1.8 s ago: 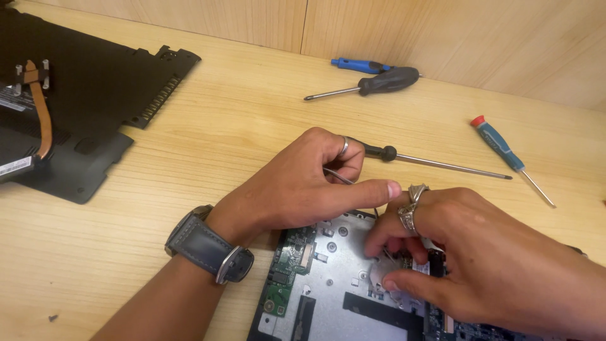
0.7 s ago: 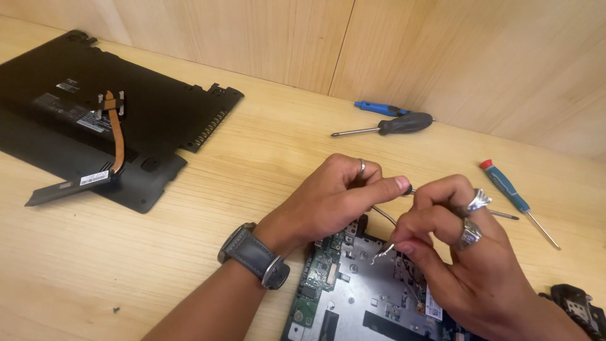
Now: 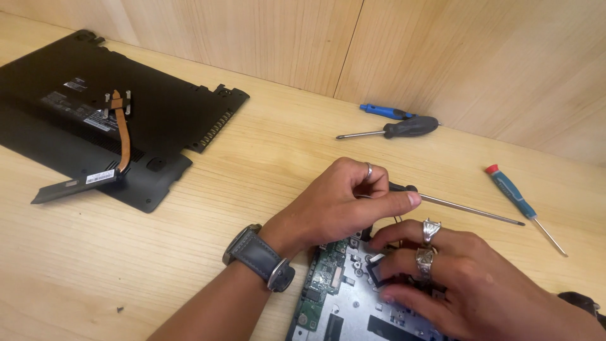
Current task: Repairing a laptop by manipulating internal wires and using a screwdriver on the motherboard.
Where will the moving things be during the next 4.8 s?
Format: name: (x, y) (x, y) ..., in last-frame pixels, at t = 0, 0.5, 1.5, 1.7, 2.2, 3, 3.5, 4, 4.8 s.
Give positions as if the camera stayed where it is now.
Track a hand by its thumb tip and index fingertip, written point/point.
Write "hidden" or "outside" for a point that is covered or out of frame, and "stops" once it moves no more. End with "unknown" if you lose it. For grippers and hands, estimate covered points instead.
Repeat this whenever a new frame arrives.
small silver metal bracket: (376, 271) (397, 284) (372, 275) (374, 276) (379, 279) (376, 278) (383, 281) (384, 290) (391, 287)
right hand: (387, 292)/(379, 282) (392, 265)/(391, 271) (375, 255)/(371, 264) (376, 257)/(373, 264) (382, 264)/(377, 271) (379, 267)/(373, 270) (383, 261)/(385, 275) (378, 271)/(382, 285) (410, 273)/(394, 288)

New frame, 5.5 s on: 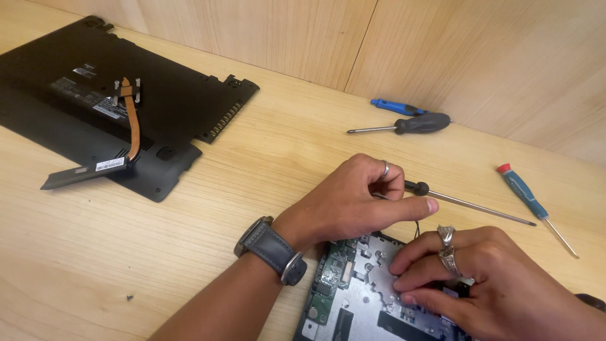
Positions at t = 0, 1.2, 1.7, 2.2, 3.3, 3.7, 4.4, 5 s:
thin grey and black antenna wires: (383, 196) (387, 194) (420, 219) (419, 227) (402, 224) (428, 222) (395, 192) (399, 194)
tiny black screw: hidden hidden hidden outside outside outside (372, 295) (376, 293)
left hand: (438, 208)/(373, 201) (436, 207)/(377, 203) (427, 198)/(378, 201) (415, 199)/(396, 210) (396, 198)/(385, 207) (422, 214)/(394, 222) (426, 202)/(376, 205) (428, 204)/(374, 204)
right hand: (402, 297)/(396, 295) (403, 275)/(385, 256) outside/(592, 251) unknown

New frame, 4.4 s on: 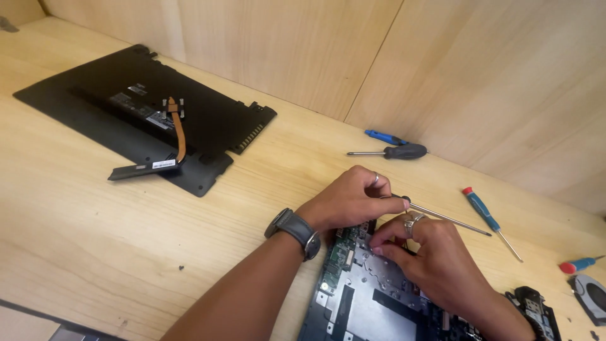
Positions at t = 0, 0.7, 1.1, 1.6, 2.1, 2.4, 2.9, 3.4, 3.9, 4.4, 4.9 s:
thin grey and black antenna wires: (384, 197) (387, 198) (386, 196) (387, 196) (389, 196) (388, 196) hidden hidden hidden (406, 211) (405, 213)

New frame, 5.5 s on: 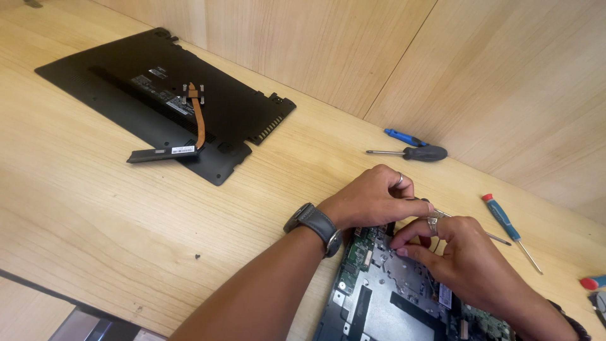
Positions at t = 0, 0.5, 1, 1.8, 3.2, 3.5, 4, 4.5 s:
left hand: (431, 210)/(391, 206) (430, 209)/(390, 205) (418, 205)/(389, 204) (408, 192)/(396, 211) (378, 277)/(402, 213) (377, 278)/(404, 211) (381, 282)/(405, 212) (389, 280)/(407, 211)
right hand: (399, 248)/(391, 250) (399, 244)/(390, 247) (399, 244)/(393, 253) (393, 247)/(394, 253) stops

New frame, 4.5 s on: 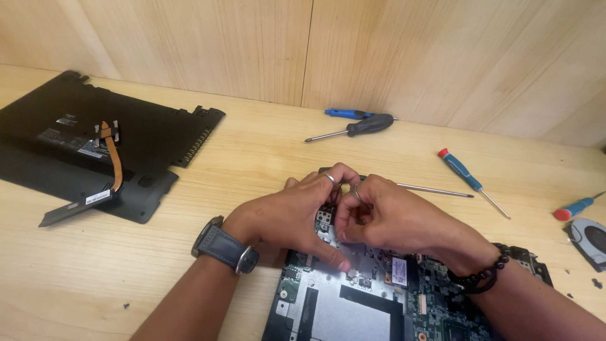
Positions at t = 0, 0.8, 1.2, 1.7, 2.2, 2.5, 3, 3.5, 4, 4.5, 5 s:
long black-handled screwdriver: (399, 185) (399, 185) (399, 185) (391, 160) (420, 122) (417, 133) (395, 155) (377, 152) (362, 165) (372, 157) (357, 152)
thin grey and black antenna wires: (341, 189) (344, 189) (384, 193) (380, 189) (363, 181) (360, 182) (348, 193) hidden hidden hidden (362, 186)
left hand: (342, 274)/(355, 194) (342, 262)/(357, 196) (338, 264)/(356, 198) (341, 266)/(355, 197) (343, 263)/(357, 195) (343, 263)/(353, 200) (344, 265)/(357, 200) (347, 263)/(343, 215) (346, 263)/(343, 230) (329, 264)/(346, 245) (329, 273)/(328, 232)
right hand: (345, 234)/(342, 243) (352, 223)/(345, 233) (466, 131)/(456, 136) (439, 176)/(444, 186) (376, 193)/(370, 196) (369, 201)/(369, 206) (354, 216)/(358, 216) (338, 219)/(351, 220) (339, 228)/(344, 228) (335, 232)/(347, 230) (340, 220)/(338, 227)

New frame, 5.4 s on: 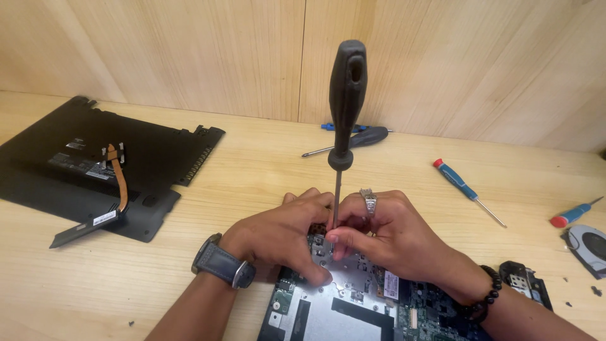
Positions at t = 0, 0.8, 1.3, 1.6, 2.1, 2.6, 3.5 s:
long black-handled screwdriver: (339, 170) (339, 175) (335, 184) (347, 173) (345, 170) (346, 176) (602, 219)
left hand: (326, 280)/(331, 257) (327, 282)/(330, 260) (327, 281)/(339, 262) (324, 280)/(338, 257) (323, 278)/(339, 256) (323, 280)/(333, 258) (285, 297)/(337, 223)
right hand: (325, 235)/(334, 241) (325, 236)/(332, 243) (323, 241)/(339, 246) (324, 239)/(336, 241) (333, 229)/(331, 236) (330, 234)/(336, 240) outside

